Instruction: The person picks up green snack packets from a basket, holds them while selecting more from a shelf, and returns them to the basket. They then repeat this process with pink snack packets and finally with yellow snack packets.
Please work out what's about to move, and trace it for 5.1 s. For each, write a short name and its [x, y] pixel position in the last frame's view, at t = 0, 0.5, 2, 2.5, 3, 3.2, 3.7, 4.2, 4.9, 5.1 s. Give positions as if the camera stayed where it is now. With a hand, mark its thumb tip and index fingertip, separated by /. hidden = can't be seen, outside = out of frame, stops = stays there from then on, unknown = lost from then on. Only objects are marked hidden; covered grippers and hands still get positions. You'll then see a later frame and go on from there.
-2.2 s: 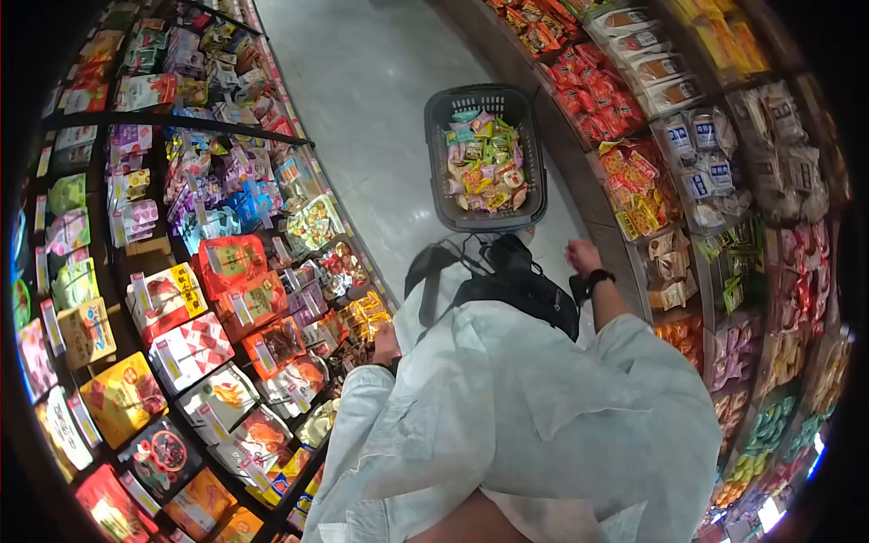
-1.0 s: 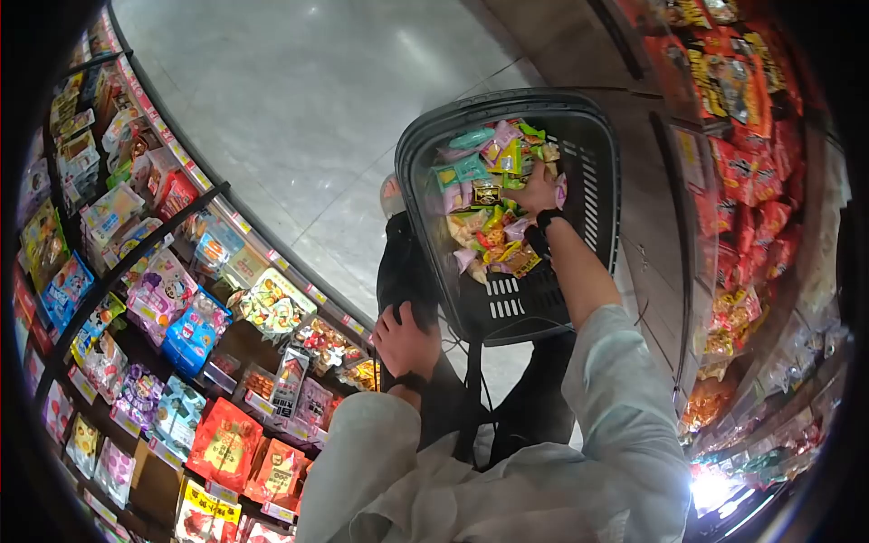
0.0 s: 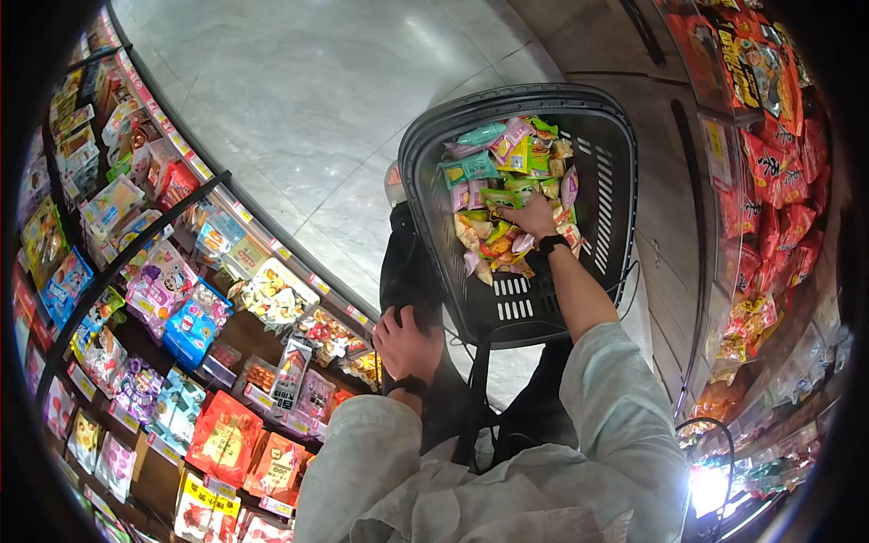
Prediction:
green snack packet: hidden hidden outside outside outside outside [633, 542] [703, 506] [790, 397] [790, 397]
green snack packet: hidden hidden outside outside outside outside outside [698, 515] [755, 477] [761, 471]
green snack packet: hidden hidden hidden hidden hidden hidden outside [669, 533] [732, 491] [737, 489]
green snack packet: hidden [519, 209] outside outside outside outside outside [673, 532] [727, 503] [733, 499]
left hand: [429, 328]/[408, 308] [428, 329]/[407, 310] [383, 501]/[382, 453] outside outside outside outside [684, 528]/[701, 507] [738, 495]/[749, 480] [744, 491]/[753, 475]
right hand: [501, 213]/[525, 194] [509, 223]/[527, 205] outside outside outside outside outside [702, 532]/[710, 525] [786, 444]/[794, 423] [767, 473]/[772, 458]

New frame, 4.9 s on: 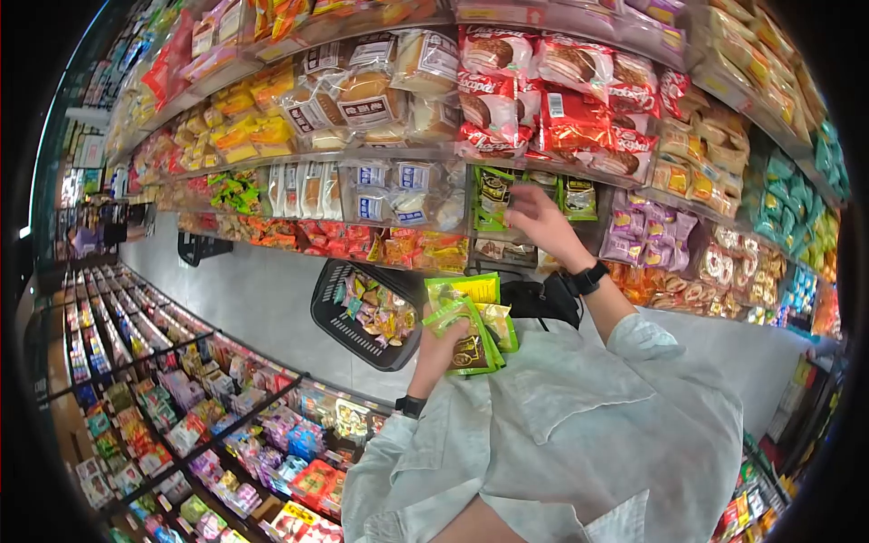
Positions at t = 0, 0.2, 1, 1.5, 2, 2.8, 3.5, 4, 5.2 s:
green snack packet: [463, 291] [480, 275] [538, 245] [528, 195] [537, 189] stops
green snack packet: [497, 324] [515, 318] [506, 311] [490, 296] [488, 287] [484, 291] [476, 305] [522, 263] [575, 201]
green snack packet: hidden hidden hidden hidden hidden hidden hidden [465, 319] [531, 287]
green snack packet: hidden hidden hidden hidden hidden hidden [435, 325] [451, 333] [526, 306]
green snack packet: [464, 339] [479, 330] [453, 302] [439, 301] [451, 305] [441, 307] [411, 316] [426, 319] [495, 306]
left hand: [465, 322]/[451, 302] [480, 311]/[468, 291] [466, 290]/[471, 260] [445, 287]/[443, 261] [455, 289]/[444, 267] [444, 292]/[438, 270] [419, 302]/[422, 281] [437, 311]/[443, 283] [500, 291]/[490, 268]
right hand: [506, 213]/[512, 188] [511, 259]/[500, 246] [554, 262]/[563, 252] [536, 233]/[541, 217] [535, 208]/[538, 192] [498, 217]/[502, 197] [458, 281]/[462, 260] [513, 284]/[514, 276] [581, 223]/[581, 204]

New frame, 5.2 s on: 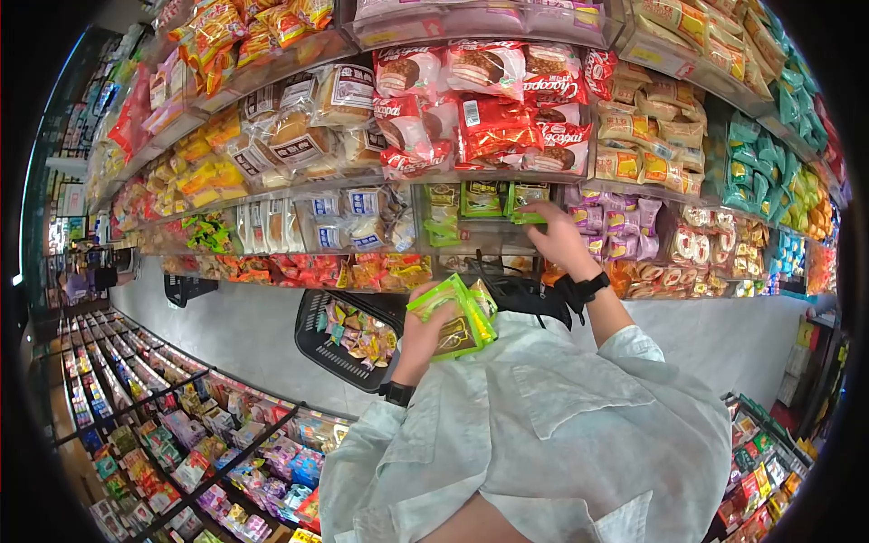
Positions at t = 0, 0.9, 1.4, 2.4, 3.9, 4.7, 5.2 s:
green snack packet: [483, 297] [450, 317] [469, 280] [486, 199] [481, 217] [481, 217] hidden
green snack packet: [479, 318] [451, 321] [459, 303] [442, 284] [504, 274] [479, 244] [482, 222]
green snack packet: [448, 320] [387, 319] [412, 301] [409, 300] [415, 301] [493, 308] [431, 269]
left hand: [451, 306]/[439, 284] [391, 309]/[394, 275] [416, 288]/[414, 260] [410, 284]/[399, 264] [415, 284]/[432, 267] [508, 288]/[491, 258] [443, 251]/[433, 227]
right hand: [528, 226]/[526, 207] [440, 322]/[448, 304] [476, 280]/[488, 263] [496, 217]/[508, 193] [498, 279]/[494, 267] [518, 298]/[508, 269] [486, 297]/[478, 266]

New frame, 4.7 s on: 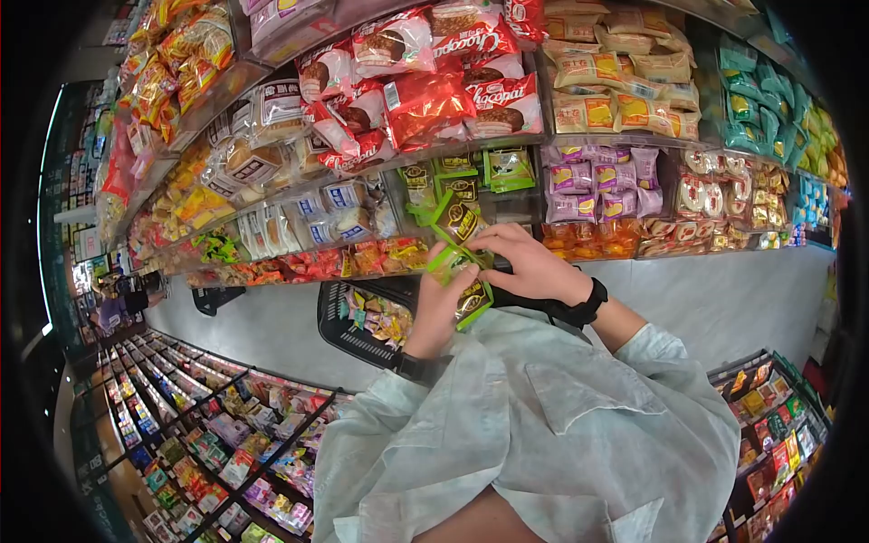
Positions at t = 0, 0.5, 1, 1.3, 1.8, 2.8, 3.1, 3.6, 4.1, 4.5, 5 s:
green snack packet: [459, 220] [461, 197] stops
green snack packet: [464, 289] [406, 254] [429, 243] [416, 234] [454, 245] [519, 244] [497, 202] [507, 201] stops
left hand: [475, 268]/[459, 237] [412, 236]/[404, 211] [438, 228]/[441, 206] [421, 215]/[427, 201] [449, 239]/[452, 219] [506, 249]/[500, 237] [493, 215]/[491, 212] [506, 213]/[500, 194] [456, 314]/[453, 303] [454, 420]/[448, 416] [451, 427]/[450, 421]
right hand: [487, 277]/[473, 248] [455, 279]/[445, 247] [468, 288]/[472, 262] [509, 298]/[516, 273] [549, 254]/[549, 228] [554, 263]/[556, 242] [579, 306]/[585, 290] [583, 359]/[590, 347] [612, 353]/[614, 342] [603, 354]/[600, 355] [559, 374]/[559, 371]

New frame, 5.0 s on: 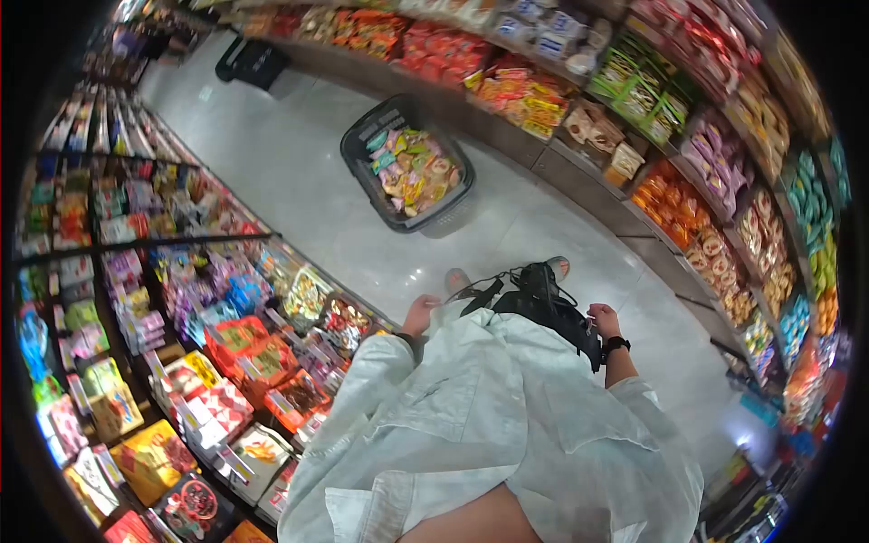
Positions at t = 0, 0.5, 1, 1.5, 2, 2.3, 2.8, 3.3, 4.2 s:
pair of pink snack packets: hidden hidden hidden hidden hidden hidden [395, 151] [380, 135] [389, 132]
left hand: [439, 305]/[438, 300] [393, 338]/[398, 341] [338, 286]/[341, 289] [352, 216]/[342, 206] [340, 207]/[334, 199] stops
right hand: [591, 307]/[588, 306] [540, 278]/[541, 281] [458, 195]/[462, 197] [405, 168]/[411, 170] [377, 174]/[399, 161] [383, 179]/[398, 163] [381, 154]/[398, 150] [369, 136]/[390, 131] [375, 133]/[395, 135]

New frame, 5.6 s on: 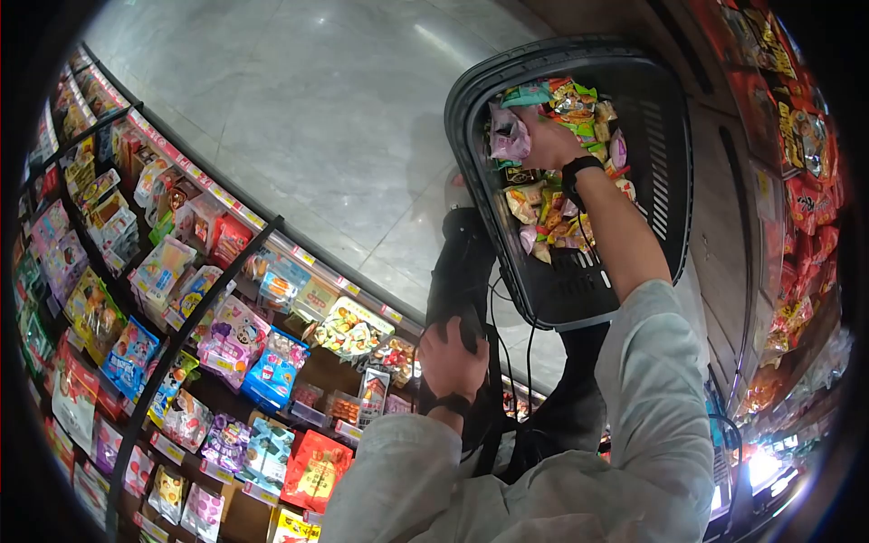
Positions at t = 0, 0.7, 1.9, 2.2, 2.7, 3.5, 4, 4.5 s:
pink snack packet: [508, 133] [525, 141] outside outside outside [738, 495] [785, 453] [800, 423]
pink snack packet: hidden hidden outside outside outside [730, 504] [777, 458] [794, 429]
pair of pink snack packets: [512, 144] [524, 155] outside outside outside [727, 513] [730, 498] [741, 486]
left hand: [477, 339]/[456, 318] [474, 337]/[454, 317] outside outside outside/[692, 539] [744, 496]/[735, 493] [789, 457]/[784, 448] [804, 425]/[802, 418]
right hand: [527, 161]/[514, 107] [526, 176]/[543, 126] outside outside outside [724, 517]/[734, 507] [730, 499]/[735, 492] [741, 484]/[745, 481]

